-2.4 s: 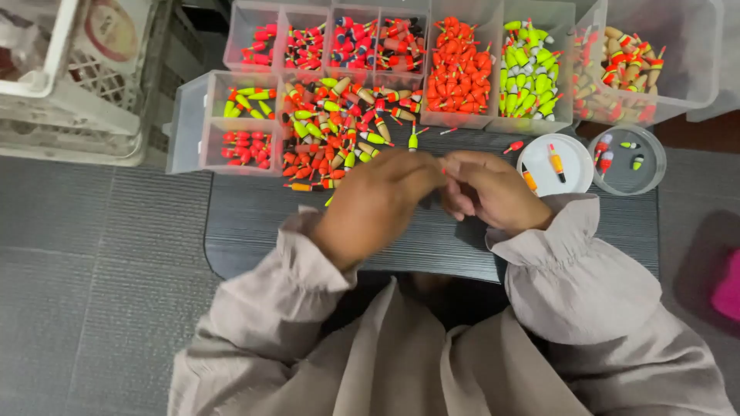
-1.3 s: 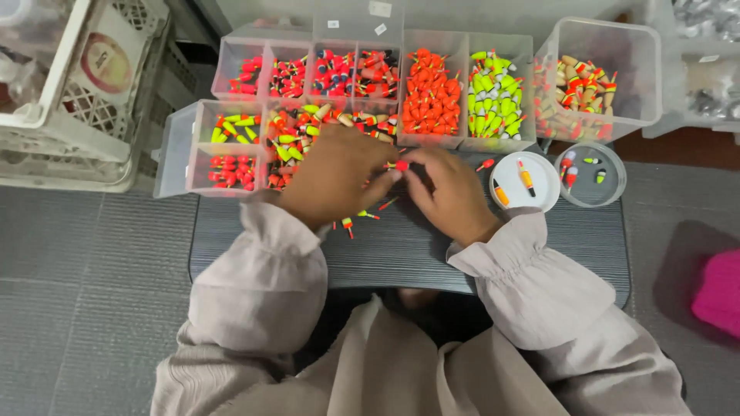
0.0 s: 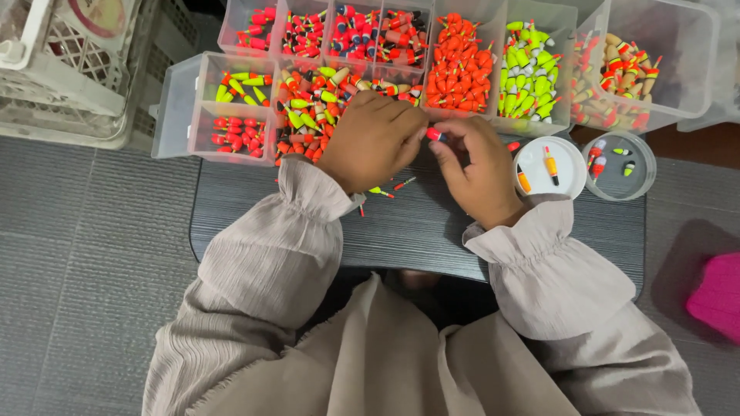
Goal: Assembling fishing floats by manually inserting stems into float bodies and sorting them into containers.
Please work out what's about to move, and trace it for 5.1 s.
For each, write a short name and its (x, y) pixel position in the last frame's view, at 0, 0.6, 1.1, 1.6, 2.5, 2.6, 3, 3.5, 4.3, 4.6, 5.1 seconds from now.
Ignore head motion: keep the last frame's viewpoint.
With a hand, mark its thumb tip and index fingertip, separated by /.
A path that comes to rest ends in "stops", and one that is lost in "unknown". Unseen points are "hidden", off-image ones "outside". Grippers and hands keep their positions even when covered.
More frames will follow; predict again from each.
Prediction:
red and navy fishing float: (436, 135) (438, 135) (439, 138) (438, 139) (360, 53) hidden hidden hidden hidden hidden hidden
yellow and white fishing float: hidden hidden hidden hidden (371, 188) (371, 188) (377, 179) (429, 134) (432, 129) (431, 131) (435, 126)
left hand: (422, 132)/(420, 124) (425, 135)/(421, 126) (424, 136)/(422, 128) (427, 136)/(425, 130) (351, 79)/(355, 88) (337, 67)/(336, 39) (394, 88)/(403, 73) (424, 137)/(421, 132) (430, 136)/(432, 116) (423, 132)/(424, 120) (429, 132)/(436, 112)
right hand: (428, 143)/(432, 124) (429, 141)/(435, 118) (432, 146)/(443, 130) (439, 141)/(441, 138) (432, 148)/(434, 133) (414, 163)/(415, 157) (390, 187)/(395, 183) (443, 133)/(441, 133) (445, 138)/(441, 137) (443, 138)/(439, 140) (445, 138)/(442, 133)

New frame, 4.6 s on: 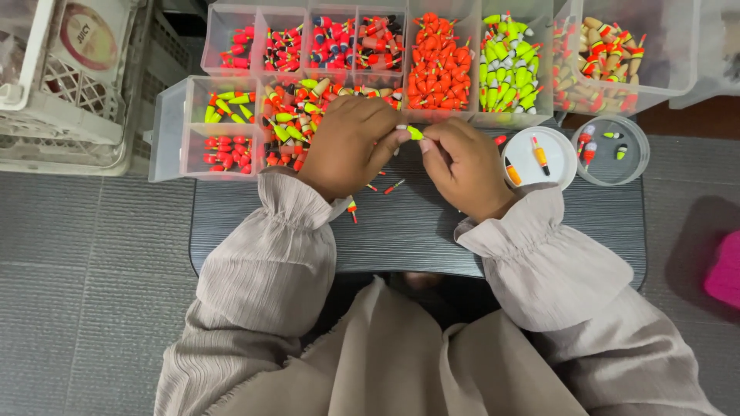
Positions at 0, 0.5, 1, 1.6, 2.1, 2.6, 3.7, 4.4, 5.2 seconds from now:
yellow and white fishing float: (412, 133) (414, 128) (416, 128) (414, 130) (427, 114) hidden hidden hidden hidden
yellow and white fishing float: (397, 145) (397, 145) (397, 145) (397, 145) (397, 145) (397, 138) (408, 139) (411, 134) (414, 131)
left hand: (404, 134)/(405, 122) (410, 134)/(415, 114) (412, 134)/(415, 119) (409, 131)/(407, 119) (412, 134)/(414, 102) (395, 150)/(388, 131) (409, 147)/(402, 130) (412, 140)/(410, 121) (406, 138)/(412, 123)
right hand: (424, 139)/(421, 140) (427, 138)/(424, 133) (427, 135)/(422, 130) (426, 136)/(421, 131) (439, 126)/(436, 120) (462, 107)/(466, 87) (421, 146)/(417, 141) (423, 143)/(420, 138) (428, 142)/(427, 140)

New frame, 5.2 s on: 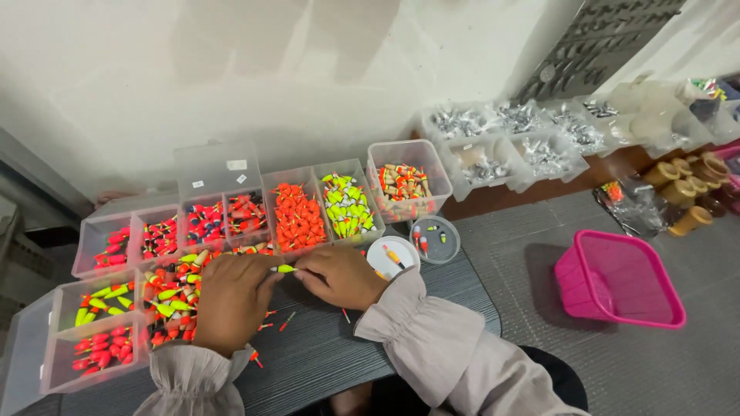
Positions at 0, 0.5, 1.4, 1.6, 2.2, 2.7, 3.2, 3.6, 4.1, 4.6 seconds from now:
left hand: (281, 276)/(282, 263) (282, 274)/(285, 259) (257, 269)/(254, 255) (256, 270)/(254, 265) (285, 275)/(288, 263) (281, 274)/(285, 269) (277, 271)/(282, 264) (279, 270)/(283, 266) (280, 271)/(283, 266) (275, 267)/(280, 265)
right hand: (297, 273)/(297, 272) (299, 268)/(301, 271) (343, 209)/(350, 226) (323, 229)/(330, 238) (294, 272)/(289, 258) (298, 268)/(301, 262) (286, 276)/(286, 256) (297, 270)/(295, 258) (295, 269)/(295, 261) (294, 272)/(294, 255)

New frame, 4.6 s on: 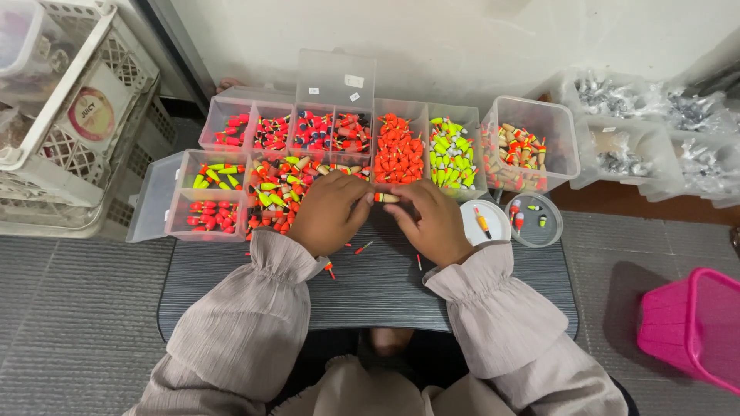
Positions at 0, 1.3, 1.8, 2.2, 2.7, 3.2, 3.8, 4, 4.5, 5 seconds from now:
wooden float with orange tip: hidden hidden (354, 177) (391, 203) stops
left hand: (370, 195)/(374, 195) (348, 184)/(354, 171) (345, 178)/(340, 175) (376, 202)/(376, 206) (376, 200)/(378, 203) stops
right hand: (387, 206)/(392, 189) (553, 143)/(574, 131) (471, 157)/(483, 143) (395, 201)/(388, 191) (389, 207)/(390, 193) (380, 212)/(385, 187) (390, 207)/(394, 196) (391, 207)/(393, 190) (390, 205)/(391, 194) (382, 211)/(387, 186)

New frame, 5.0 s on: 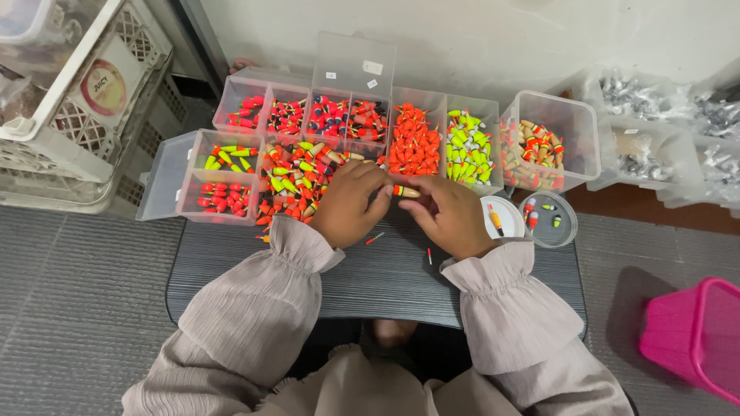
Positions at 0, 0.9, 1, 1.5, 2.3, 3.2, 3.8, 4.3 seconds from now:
left hand: (390, 188)/(391, 191) (391, 187)/(391, 189) (388, 184)/(390, 187) (387, 186)/(391, 187) (345, 190)/(345, 184) (383, 191)/(384, 186) stops
right hand: (398, 203)/(404, 178) (406, 199)/(408, 185) (398, 199)/(404, 177) (407, 196)/(408, 186) (543, 143)/(560, 128) (401, 195)/(401, 181) (398, 196)/(402, 187) (390, 197)/(398, 176)

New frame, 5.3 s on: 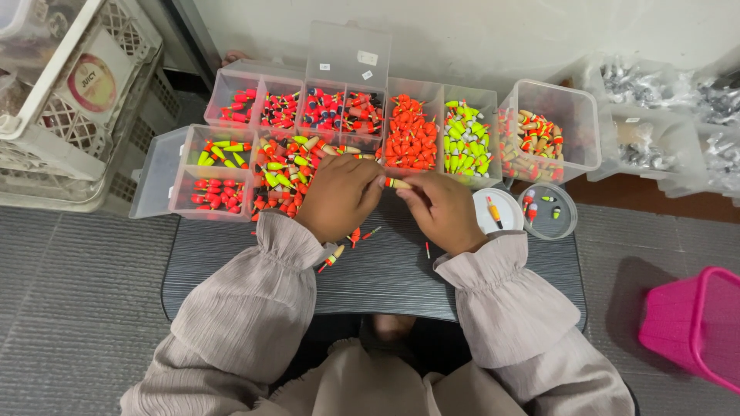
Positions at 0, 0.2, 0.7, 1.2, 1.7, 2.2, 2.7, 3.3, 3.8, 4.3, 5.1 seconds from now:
wooden float with orange tip: (397, 184) (399, 185) (399, 188) (400, 185) (402, 186) (508, 121) hidden hidden hidden hidden hidden
wooden float with orange tip: hidden hidden hidden hidden hidden hidden (374, 183) (384, 187) (389, 184) stops
left hand: (382, 180)/(381, 180) (383, 181)/(382, 180) (382, 184)/(384, 182) (384, 185)/(386, 183) (385, 186)/(387, 184) (358, 187)/(358, 174) (370, 190)/(373, 173) (388, 193)/(385, 180) (393, 193)/(391, 177) stops
right hand: (398, 190)/(401, 179) (397, 194)/(403, 176) (404, 188)/(407, 192) (404, 188)/(405, 181) (397, 192)/(401, 176) (506, 140)/(518, 132) (434, 175)/(435, 167) (401, 192)/(400, 183) stops

